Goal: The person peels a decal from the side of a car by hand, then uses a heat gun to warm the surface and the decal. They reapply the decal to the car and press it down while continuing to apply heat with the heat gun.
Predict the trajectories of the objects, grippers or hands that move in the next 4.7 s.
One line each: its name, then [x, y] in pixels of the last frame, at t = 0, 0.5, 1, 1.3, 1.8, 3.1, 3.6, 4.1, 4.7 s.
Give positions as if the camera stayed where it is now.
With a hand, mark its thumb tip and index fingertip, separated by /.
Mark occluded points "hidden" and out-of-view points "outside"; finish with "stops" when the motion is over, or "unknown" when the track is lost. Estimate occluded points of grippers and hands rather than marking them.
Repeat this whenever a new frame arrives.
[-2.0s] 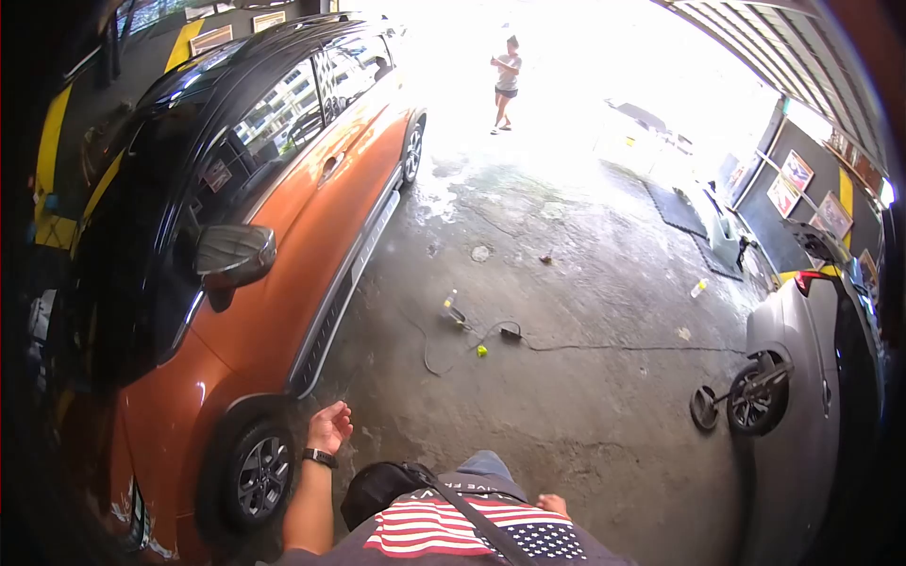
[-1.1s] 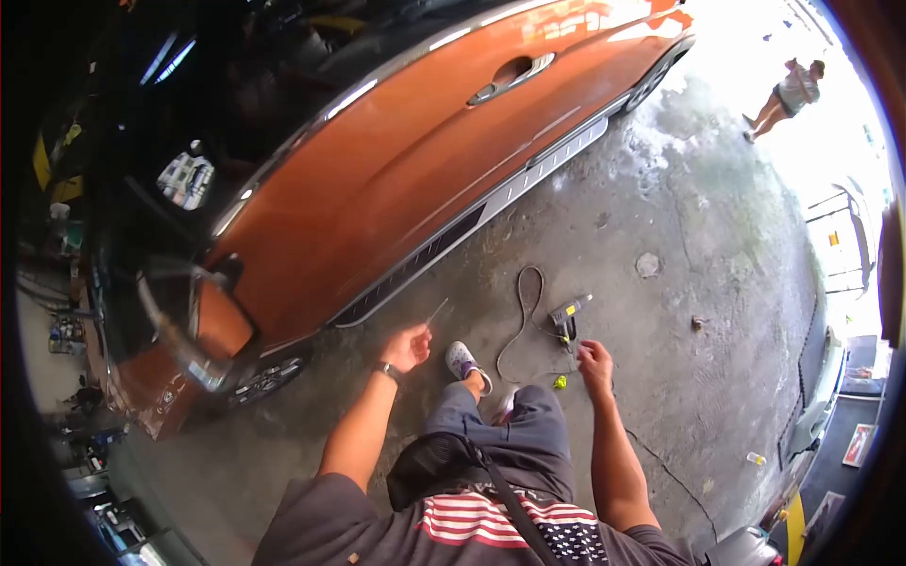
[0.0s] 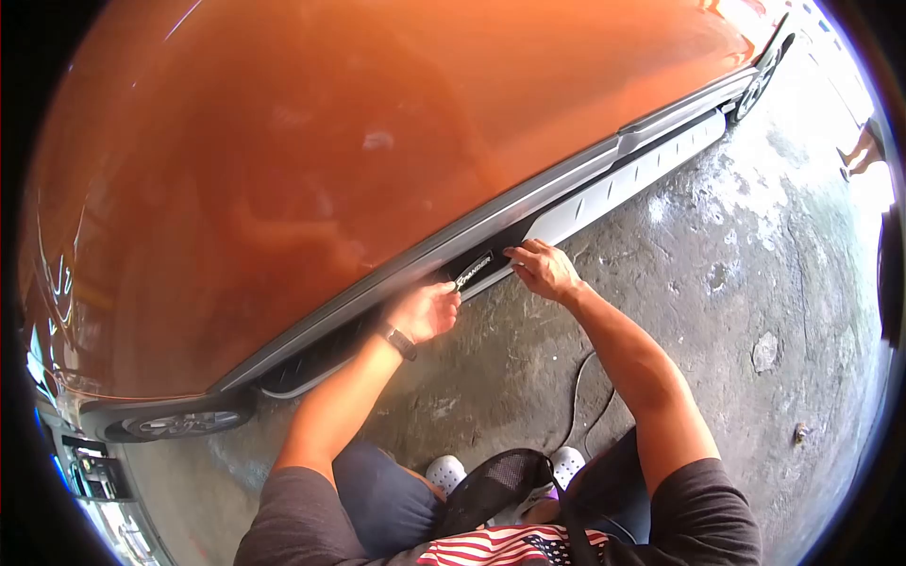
left hand: [450, 285]/[453, 293] [446, 278]/[449, 285] [449, 277]/[451, 284] [451, 275]/[454, 282] [447, 278]/[447, 282] [470, 308]/[470, 270] stops
right hand: [519, 267]/[509, 254] [519, 273]/[502, 253] [515, 271]/[498, 251] [516, 271]/[494, 255] [515, 275]/[493, 258] [504, 282]/[475, 258] [502, 282]/[477, 251] [501, 284]/[478, 248] [502, 283]/[483, 246]

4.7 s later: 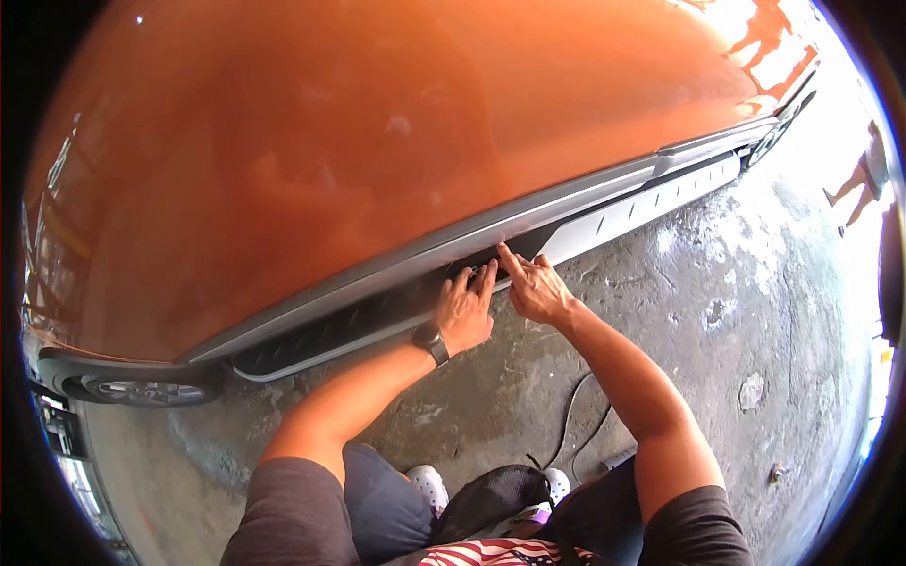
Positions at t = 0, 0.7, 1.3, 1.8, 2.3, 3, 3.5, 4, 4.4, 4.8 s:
black Xpander decal with silver lettering: [477, 272] [481, 272] [480, 271] [478, 271] [484, 269] [491, 266] [491, 266] [493, 266] [503, 280] [494, 340]
left hand: [480, 311]/[489, 261] [484, 314]/[491, 262] [480, 312]/[486, 259] [474, 309]/[483, 254] [472, 297]/[486, 247] [467, 287]/[468, 267] [470, 282]/[470, 263] [472, 279]/[470, 260] [475, 292]/[477, 280] [446, 360]/[446, 341]
right hand: [520, 287]/[506, 245] [518, 290]/[506, 245] [521, 290]/[507, 245] [518, 288]/[505, 243] [520, 287]/[506, 239] [532, 258]/[532, 243] [544, 257]/[539, 242] [558, 251]/[551, 239] [577, 249]/[572, 237] [693, 309]/[691, 302]

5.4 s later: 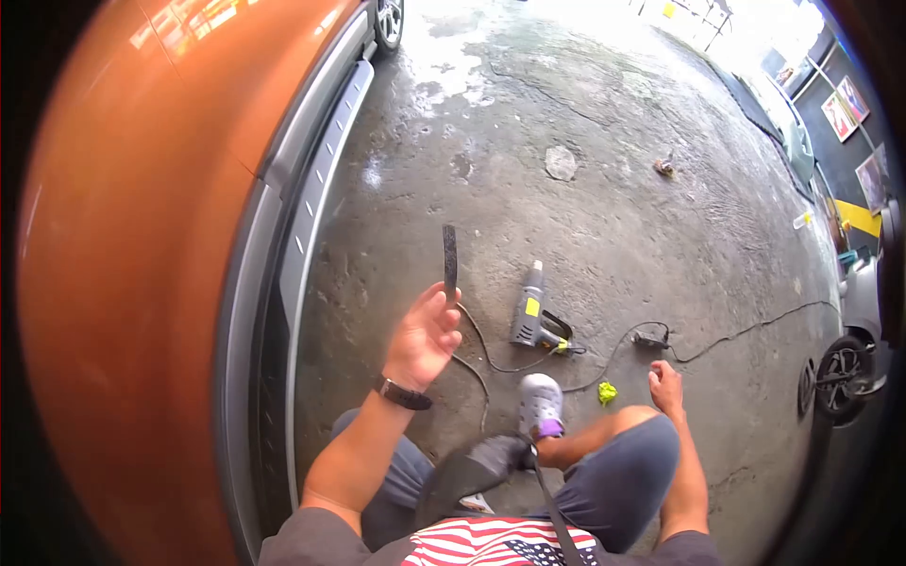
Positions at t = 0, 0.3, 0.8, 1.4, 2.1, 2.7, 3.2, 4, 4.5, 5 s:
black Xpander decal with silver lettering: [450, 263] [422, 273] [394, 311] [415, 257] [394, 247] [369, 299] [391, 279] stops
gray corded heat gun: [531, 310] [531, 310] [531, 311] [604, 269] [528, 324] [490, 308] [516, 285] [535, 284] [534, 281] [536, 270]
left hand: [442, 298]/[446, 287] [410, 312]/[415, 295] [387, 358]/[388, 335] [412, 290]/[412, 275] [390, 275]/[388, 261] [358, 316]/[356, 306] [381, 304]/[378, 294] stops
right hand: [651, 374]/[654, 366] [562, 334]/[558, 327] [543, 346]/[548, 332] [615, 319]/[614, 314] [572, 377]/[563, 340] [543, 354]/[526, 320] [559, 336]/[547, 293] [586, 332]/[576, 309] [585, 329]/[576, 308] [577, 324]/[570, 305]

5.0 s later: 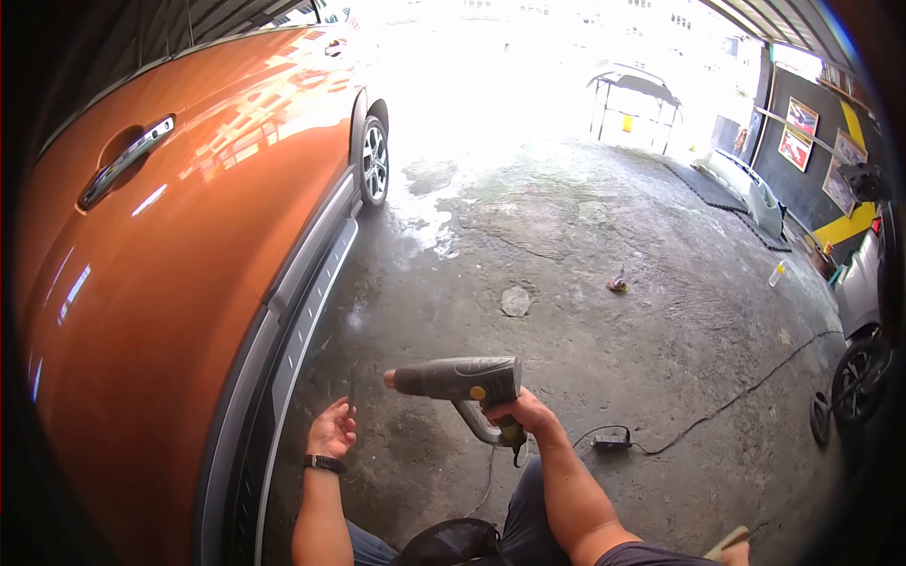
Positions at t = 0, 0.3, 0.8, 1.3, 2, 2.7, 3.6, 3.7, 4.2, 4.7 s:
gray corded heat gun: [460, 382] [455, 383] [449, 393] [459, 378] [390, 400] [279, 418] [282, 422] [289, 408] [280, 424] [300, 407]
left hand: [344, 406]/[344, 398] [343, 407]/[342, 399] [342, 406]/[342, 399] [345, 405]/[345, 399] [410, 441]/[406, 438] [344, 402]/[350, 380] [389, 432]/[378, 413] [379, 450]/[376, 442] [344, 438]/[334, 433] [354, 438]/[353, 436]
right hand: [487, 417]/[482, 405] [482, 420]/[476, 405] [482, 420]/[475, 403] [481, 413]/[477, 395] [419, 427]/[416, 414] [306, 444]/[305, 433] [297, 448]/[306, 431] [303, 436]/[313, 419] [301, 450]/[306, 431] [314, 428]/[322, 412]

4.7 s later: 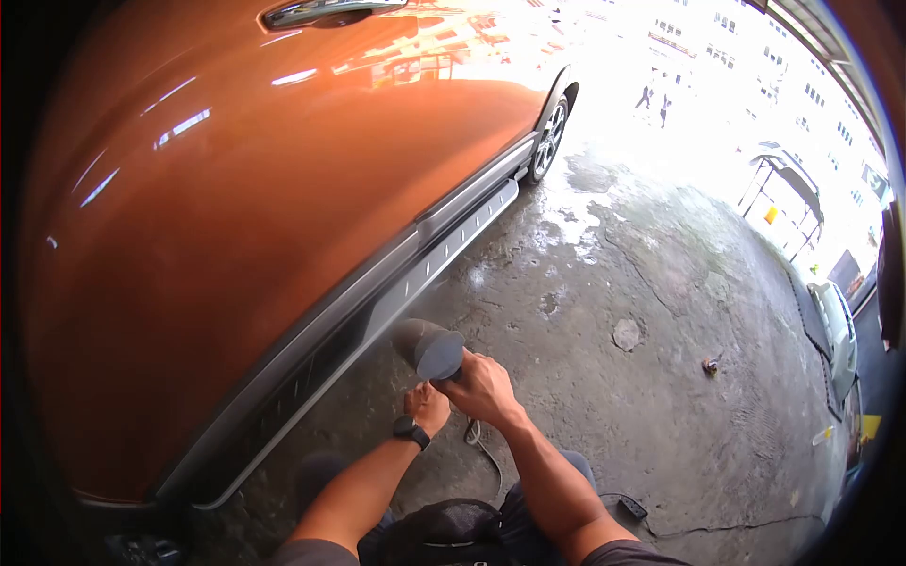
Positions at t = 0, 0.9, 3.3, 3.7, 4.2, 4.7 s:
gray corded heat gun: [429, 350] [408, 379] [421, 346] [410, 359] [429, 353] [422, 359]
left hand: [438, 392]/[437, 391] [466, 393]/[468, 389] [457, 391]/[454, 381] [449, 379]/[449, 369] stops
right hand: [435, 378]/[448, 363] [432, 409]/[436, 399] [432, 380]/[436, 380] [425, 399]/[424, 378] [441, 392]/[443, 371] [439, 396]/[442, 375]

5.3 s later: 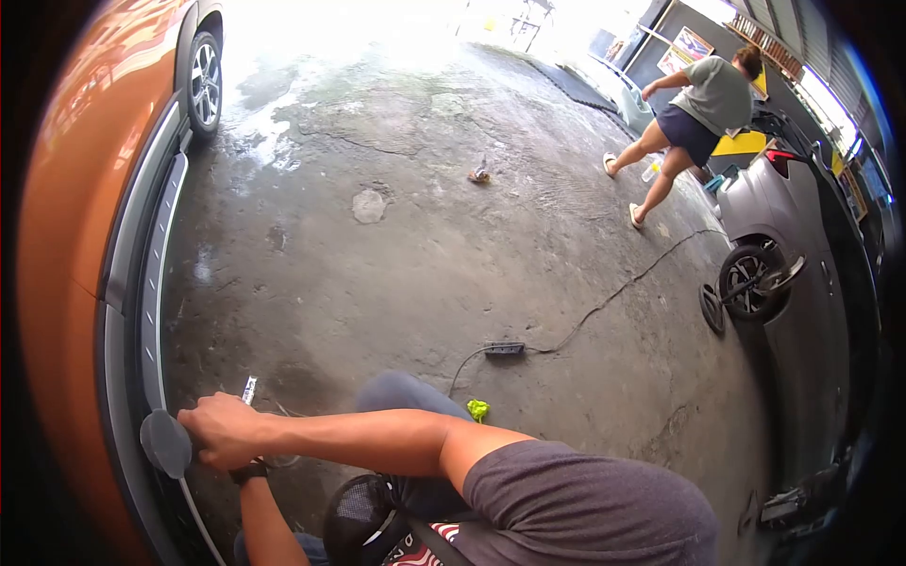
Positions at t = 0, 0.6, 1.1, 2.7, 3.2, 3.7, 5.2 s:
gray corded heat gun: [167, 443] [170, 455] [171, 434] [177, 449] [175, 464] [177, 486] [173, 457]
right hand: [211, 453]/[199, 434] [214, 466]/[199, 443] [211, 446]/[201, 420] [210, 465]/[197, 437] [210, 482]/[196, 453] [215, 500]/[196, 470] [208, 474]/[192, 446]

